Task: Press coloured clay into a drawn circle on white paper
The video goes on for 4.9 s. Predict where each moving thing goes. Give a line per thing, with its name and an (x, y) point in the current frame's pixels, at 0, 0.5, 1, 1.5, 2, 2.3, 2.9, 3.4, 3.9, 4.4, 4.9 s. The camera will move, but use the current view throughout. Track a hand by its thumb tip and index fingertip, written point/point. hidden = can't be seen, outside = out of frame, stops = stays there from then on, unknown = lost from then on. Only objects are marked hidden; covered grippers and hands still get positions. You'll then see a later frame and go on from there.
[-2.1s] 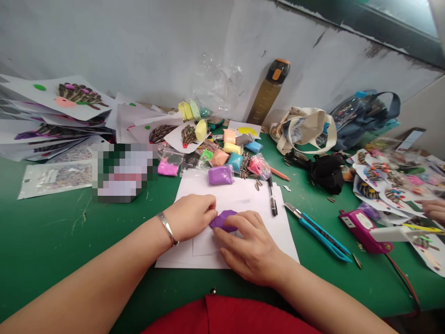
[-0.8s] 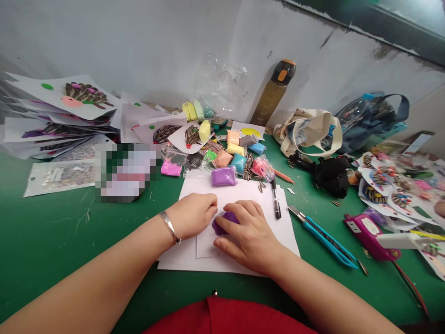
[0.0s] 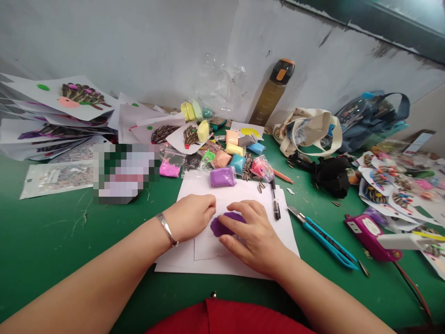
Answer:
right hand: (222, 236)/(218, 221) (225, 234)/(221, 220) (224, 232)/(220, 220) (228, 227)/(223, 218) (237, 218)/(228, 208) (245, 218)/(228, 213) (244, 221)/(228, 214) (249, 218)/(230, 211) (248, 224)/(227, 216) (226, 259)/(221, 211) (221, 271)/(212, 225)

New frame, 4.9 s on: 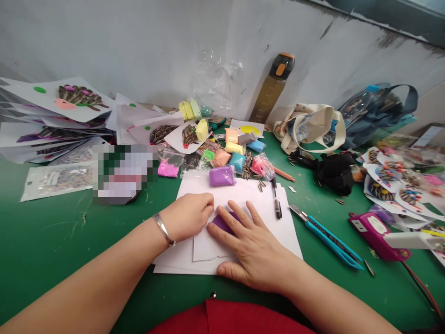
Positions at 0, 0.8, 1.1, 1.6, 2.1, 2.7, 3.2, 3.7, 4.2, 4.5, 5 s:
right hand: (220, 272)/(210, 225) (219, 271)/(210, 227) (216, 267)/(209, 222) (216, 269)/(208, 227) (214, 262)/(210, 222) (217, 251)/(212, 217) (218, 261)/(214, 223) (219, 239)/(219, 214) (217, 234)/(220, 212) (232, 218)/(234, 197) (227, 231)/(227, 201)

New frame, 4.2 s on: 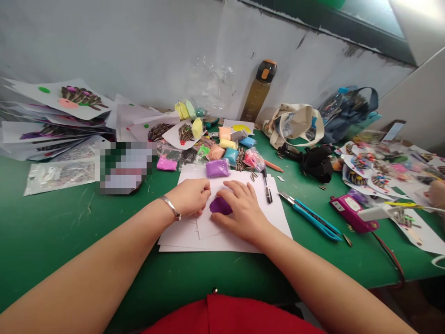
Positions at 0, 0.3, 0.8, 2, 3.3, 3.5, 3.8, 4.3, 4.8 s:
flattened purple clay: (222, 205) (223, 205) (226, 203) (225, 203) (227, 201) (226, 197) stops
small white paper with drawn outline: (224, 212) (224, 212) (226, 210) (225, 210) (226, 207) (224, 202) stops
left hand: (209, 195)/(208, 199) (210, 194)/(209, 198) (211, 191)/(209, 198) (211, 190)/(208, 198) (212, 186)/(209, 193) (211, 184)/(209, 191) (217, 188)/(211, 195) (210, 190)/(214, 195) (209, 191)/(215, 194)
right hand: (215, 215)/(217, 197) (228, 199)/(229, 183) (224, 212)/(223, 187) (239, 219)/(218, 215) (251, 194)/(234, 184) (251, 196)/(234, 183) (240, 201)/(234, 184) (249, 203)/(229, 201) (253, 204)/(231, 204)

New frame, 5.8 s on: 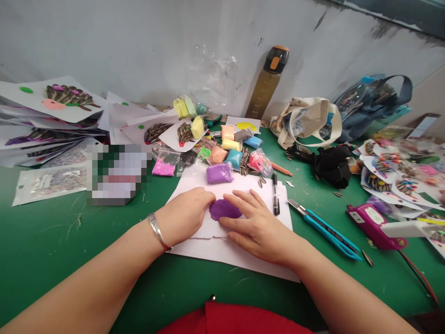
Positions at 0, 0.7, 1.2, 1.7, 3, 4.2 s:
right hand: (233, 235)/(220, 225) (232, 233)/(225, 209) (230, 235)/(224, 207) (229, 224)/(224, 199) (224, 238)/(218, 206) (219, 250)/(211, 211)

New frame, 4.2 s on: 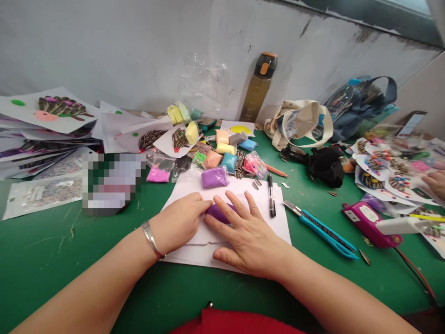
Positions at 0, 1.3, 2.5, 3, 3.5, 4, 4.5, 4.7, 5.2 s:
bright pink clay packet: (159, 173) (159, 173) (159, 173) (156, 166) (152, 156) (208, 197) (211, 200) (211, 200) (212, 206)
left hand: (201, 212)/(213, 212) (202, 214)/(214, 214) (204, 216)/(213, 219) (179, 178)/(178, 167) (161, 161)/(160, 156) (208, 187)/(214, 187) (218, 197)/(217, 194) (218, 198)/(212, 199) (222, 200)/(215, 202)
right hand: (214, 257)/(206, 217) (218, 257)/(207, 219) (222, 238)/(214, 212) (225, 232)/(218, 205) (232, 222)/(225, 197) (224, 185)/(223, 179) (228, 191)/(224, 191) (228, 195)/(222, 193) (223, 196)/(234, 204)

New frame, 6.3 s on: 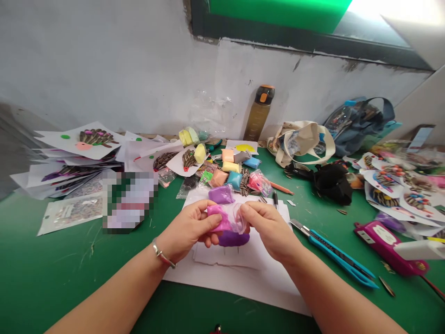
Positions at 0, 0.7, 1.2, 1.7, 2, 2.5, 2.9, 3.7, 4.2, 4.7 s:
bright pink clay packet: (222, 219) (223, 224) (225, 225) (224, 228) (226, 227) (226, 226) (226, 224) (226, 217) (226, 221) (226, 220)
left hand: (228, 215)/(225, 214) (230, 216)/(224, 219) (228, 216)/(225, 220) (230, 217)/(222, 225) (235, 226)/(227, 226) (233, 220)/(227, 223) (234, 222)/(227, 224) (232, 216)/(228, 215) stops
right hand: (240, 208)/(243, 227) (237, 221)/(246, 227) (233, 217)/(230, 225) (229, 225)/(236, 241) (228, 232)/(228, 235) (229, 227)/(228, 230) (230, 225)/(229, 230) (229, 219)/(228, 219) (230, 223)/(230, 224) (232, 226)/(232, 225)

